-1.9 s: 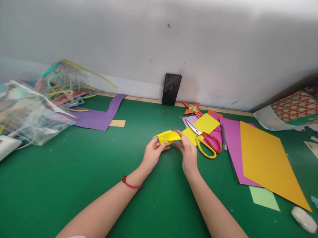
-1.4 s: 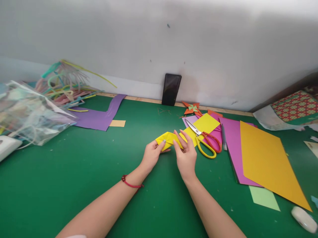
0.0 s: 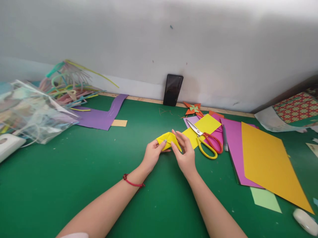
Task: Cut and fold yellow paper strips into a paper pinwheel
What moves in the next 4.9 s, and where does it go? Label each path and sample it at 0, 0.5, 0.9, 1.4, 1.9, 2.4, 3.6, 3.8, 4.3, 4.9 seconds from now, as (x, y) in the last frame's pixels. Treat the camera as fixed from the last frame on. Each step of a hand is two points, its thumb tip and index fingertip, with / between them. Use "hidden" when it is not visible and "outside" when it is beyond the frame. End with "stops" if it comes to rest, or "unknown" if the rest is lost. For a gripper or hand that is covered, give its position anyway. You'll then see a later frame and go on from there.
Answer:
folded yellow paper strip: (168, 140) (167, 142) (166, 141) (173, 150) (173, 149) (171, 144) (171, 139) (172, 142) (167, 138) (171, 143)
left hand: (168, 141)/(169, 138) (169, 143)/(170, 142) (168, 142)/(169, 138) (174, 149)/(175, 149) (174, 148)/(174, 147) (171, 144)/(171, 140) (171, 149)/(170, 146) (171, 151)/(170, 148) (165, 140)/(167, 140) (168, 143)/(169, 140)
right hand: (172, 145)/(175, 132) (175, 144)/(169, 139) (176, 143)/(170, 138) (177, 145)/(169, 140) (182, 162)/(178, 151) (179, 149)/(183, 147) (177, 139)/(177, 130) (177, 139)/(174, 137) (178, 137)/(178, 138) (174, 141)/(175, 137)

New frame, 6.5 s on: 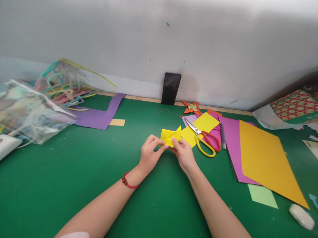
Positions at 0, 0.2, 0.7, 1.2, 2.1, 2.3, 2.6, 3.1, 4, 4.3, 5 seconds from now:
left hand: (167, 145)/(165, 146) (166, 142)/(160, 143) (165, 141)/(158, 145) (163, 139)/(156, 145) (164, 140)/(166, 142) (163, 138)/(164, 139) (169, 144)/(170, 143) (167, 146)/(175, 143) (160, 136)/(162, 135) (167, 140)/(166, 140) (171, 145)/(163, 144)
right hand: (173, 138)/(169, 136) (172, 139)/(167, 136) (170, 140)/(167, 137) (165, 144)/(166, 140) (175, 137)/(175, 138) (176, 137)/(176, 134) (171, 139)/(172, 138) (174, 139)/(174, 140) (175, 140)/(176, 137) (170, 141)/(175, 144) (169, 141)/(175, 146)

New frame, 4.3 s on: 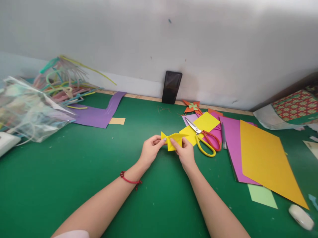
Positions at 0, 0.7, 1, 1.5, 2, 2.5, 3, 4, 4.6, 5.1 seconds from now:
folded yellow paper strip: (173, 141) (172, 141) (176, 140) (174, 146) (173, 139) (175, 138) (177, 137) (172, 141) (173, 133) (167, 135)
left hand: (167, 139)/(166, 140) (171, 144)/(163, 143) (173, 149)/(171, 143) (173, 155)/(170, 146) (168, 142)/(170, 138) (163, 143)/(172, 142) (165, 145)/(175, 142) (170, 145)/(169, 147) (159, 135)/(161, 135) (165, 138)/(164, 139)
right hand: (170, 141)/(175, 143) (169, 140)/(175, 145) (175, 138)/(177, 140) (173, 146)/(174, 145) (173, 142)/(173, 136) (190, 133)/(176, 134) (178, 139)/(178, 135) (180, 137)/(176, 138) (177, 142)/(173, 139) (171, 141)/(172, 144)

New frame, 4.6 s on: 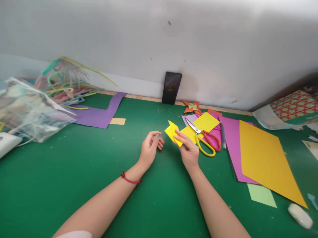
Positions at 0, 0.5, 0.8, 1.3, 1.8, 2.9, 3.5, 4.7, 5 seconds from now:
folded yellow paper strip: (173, 134) (167, 135) (168, 136) (170, 137) (173, 139) (171, 143) (171, 136) (169, 142) (172, 145)
left hand: (160, 135)/(161, 135) (165, 139)/(164, 139) (162, 137)/(163, 140) (167, 138)/(166, 137) (169, 142)/(172, 132) (167, 138)/(160, 150) (167, 140)/(168, 142) (166, 137)/(164, 134) (167, 142)/(166, 134)
right hand: (177, 142)/(174, 139) (171, 141)/(172, 144) (166, 143)/(170, 147) (170, 142)/(175, 146) (180, 137)/(181, 140) (170, 143)/(170, 141) (174, 141)/(174, 137) (174, 141)/(172, 143) (173, 149)/(179, 147)

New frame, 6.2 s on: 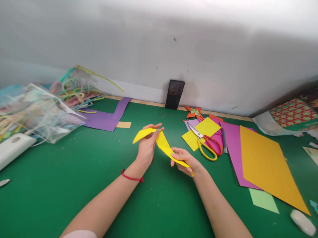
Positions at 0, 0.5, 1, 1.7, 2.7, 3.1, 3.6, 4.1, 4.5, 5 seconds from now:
folded yellow paper strip: (163, 143) (165, 145) (165, 144) (160, 139) (165, 136) (163, 136) (172, 158) (169, 151) (169, 143) (170, 149)
left hand: (159, 130)/(155, 126) (158, 133)/(157, 133) (158, 133)/(157, 135) (160, 130)/(163, 130) (159, 129)/(166, 126) (160, 131)/(161, 127) (178, 154)/(174, 152) (175, 151)/(174, 153) (174, 142)/(173, 145) (175, 149)/(175, 157)
right hand: (170, 155)/(170, 155) (179, 152)/(185, 156) (169, 147)/(174, 147) (163, 142)/(162, 135) (172, 142)/(174, 133) (167, 146)/(168, 141) (173, 136)/(169, 139) (185, 129)/(177, 130) (176, 133)/(174, 140) (178, 137)/(175, 134)

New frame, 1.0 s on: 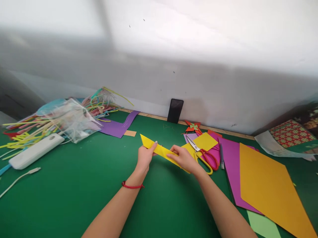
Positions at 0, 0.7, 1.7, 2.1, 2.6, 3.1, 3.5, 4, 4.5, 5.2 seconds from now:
folded yellow paper strip: (163, 152) (159, 148) (163, 145) (161, 145) (168, 165) (165, 158) (166, 151) (166, 156) (168, 148) (168, 153)
left hand: (158, 142)/(157, 144) (160, 140)/(163, 140) (159, 139)/(165, 137) (160, 140)/(160, 136) (173, 162)/(170, 160) (169, 157)/(170, 160) (169, 150)/(170, 153) (170, 156)/(171, 164) (162, 150)/(163, 153) (159, 154)/(156, 158)
right hand: (166, 155)/(170, 156) (161, 150)/(161, 144) (168, 149)/(171, 142) (163, 152)/(165, 149) (169, 144)/(166, 148) (180, 139)/(174, 140) (172, 142)/(171, 149) (172, 146)/(172, 144) (169, 143)/(172, 143) (164, 151)/(161, 147)

